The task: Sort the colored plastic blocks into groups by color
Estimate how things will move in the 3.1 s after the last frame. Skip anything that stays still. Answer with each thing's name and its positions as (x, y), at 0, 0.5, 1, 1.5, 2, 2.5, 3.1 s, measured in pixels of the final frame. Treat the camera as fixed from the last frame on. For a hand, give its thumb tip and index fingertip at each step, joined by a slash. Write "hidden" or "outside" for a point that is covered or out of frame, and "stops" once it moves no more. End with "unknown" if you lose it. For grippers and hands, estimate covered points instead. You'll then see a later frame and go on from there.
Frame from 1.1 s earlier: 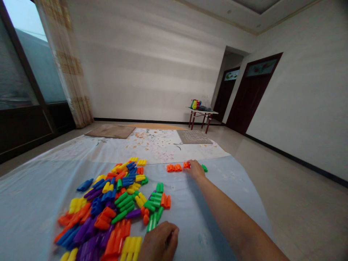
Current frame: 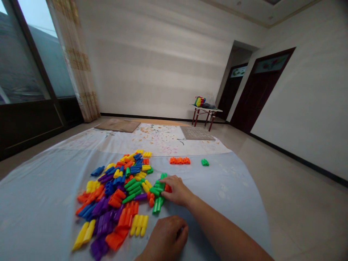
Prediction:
green three-tube block: (158, 189) (185, 175) (177, 171) stops
left hand: (183, 228)/(186, 237) (183, 224)/(185, 232) (181, 222)/(183, 231) (180, 223)/(183, 230) (181, 221)/(184, 229) (179, 221)/(183, 229) (181, 223)/(178, 236)
right hand: (162, 196)/(158, 184) (185, 181)/(187, 172) (175, 174)/(179, 169) (175, 175)/(178, 172) (185, 176)/(183, 175) (183, 179)/(180, 177) (183, 179)/(180, 178)

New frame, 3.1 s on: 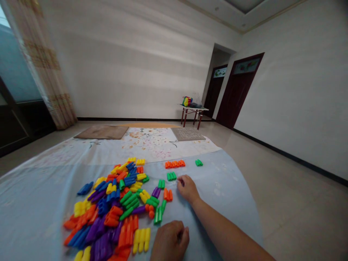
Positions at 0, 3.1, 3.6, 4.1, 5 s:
green three-tube block: (172, 176) (202, 170) (205, 172) stops
orange plastic block: (168, 195) (168, 195) (168, 195) (168, 195) (179, 192)
right hand: (180, 183)/(177, 182) (198, 163)/(200, 161) (203, 171)/(204, 167) (181, 180)/(180, 173) (184, 192)/(181, 182)

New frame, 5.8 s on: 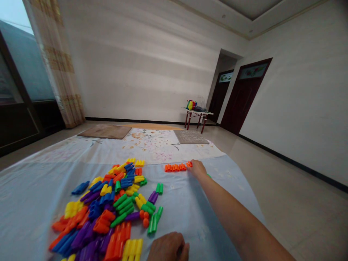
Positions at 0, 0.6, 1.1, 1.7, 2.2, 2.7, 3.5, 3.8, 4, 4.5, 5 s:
purple two-tube block: (153, 198) (153, 198) (153, 198) (154, 200) (168, 191) (181, 197) (181, 208) stops
purple two-tube block: (133, 217) (133, 217) (133, 217) (133, 217) (133, 217) (133, 217) (133, 217) (133, 217) (133, 217) (171, 194) (192, 201)
right hand: (190, 168)/(190, 165) (188, 170)/(186, 166) (168, 190)/(162, 184) (161, 202)/(150, 195) (169, 199)/(164, 187) (181, 205)/(180, 192) (185, 211)/(182, 197) (171, 210)/(167, 203) (140, 223)/(136, 212) (174, 199)/(171, 187) (193, 202)/(190, 195)

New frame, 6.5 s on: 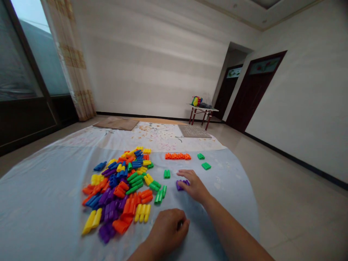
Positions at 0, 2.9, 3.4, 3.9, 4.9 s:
green two-tube block: (167, 174) (204, 163) (212, 164) stops
green two-tube block: (155, 186) (155, 186) (155, 186) (155, 186) (164, 179)
right hand: (179, 183)/(176, 174) (203, 167)/(201, 161) (213, 167)/(210, 162) (209, 164)/(209, 162) (166, 175)/(160, 175)

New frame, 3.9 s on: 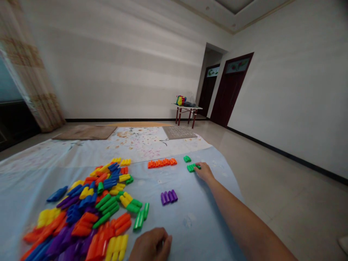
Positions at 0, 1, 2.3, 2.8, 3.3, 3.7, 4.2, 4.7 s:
green two-tube block: (134, 207) (148, 194) (179, 160) (193, 158) stops
green two-tube block: (139, 220) (139, 220) (139, 220) (139, 220) (139, 220) (139, 220) (143, 213) (153, 196)
right hand: (196, 167)/(196, 164) (149, 190)/(142, 191) (183, 163)/(180, 159) (196, 161)/(193, 158) (196, 161)/(192, 157) (152, 207)/(146, 202) (148, 216)/(139, 208) (159, 203)/(151, 190)

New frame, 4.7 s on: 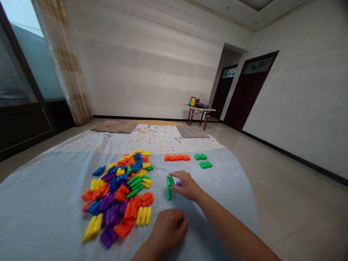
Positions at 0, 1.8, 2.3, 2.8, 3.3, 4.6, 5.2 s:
green two-tube block: (170, 181) (213, 164) stops
green single-tube block: (169, 194) (169, 194) (168, 196) hidden hidden (160, 187) (160, 187)
yellow two-tube block: (147, 183) (147, 183) (147, 183) (147, 180) (153, 179) stops
green plastic block: (134, 183) (134, 183) (134, 183) (134, 183) (144, 180) (167, 166) (186, 168)
green plastic block: (138, 188) (138, 188) (138, 188) (138, 188) (138, 185) (167, 173) (167, 173)
green plastic block: (131, 194) (131, 194) (131, 194) (131, 194) (134, 184) (160, 174) (160, 174)
left hand: (185, 221)/(183, 230) (185, 218)/(182, 228) (185, 221)/(183, 228) (185, 225)/(187, 226) (183, 224)/(186, 228) (183, 218)/(182, 226) (177, 207)/(177, 211)
right hand: (174, 188)/(169, 177) (217, 164)/(213, 159) (173, 197)/(162, 195) (145, 186)/(139, 180) (147, 186)/(145, 178) (168, 167)/(168, 171) (186, 169)/(188, 167)

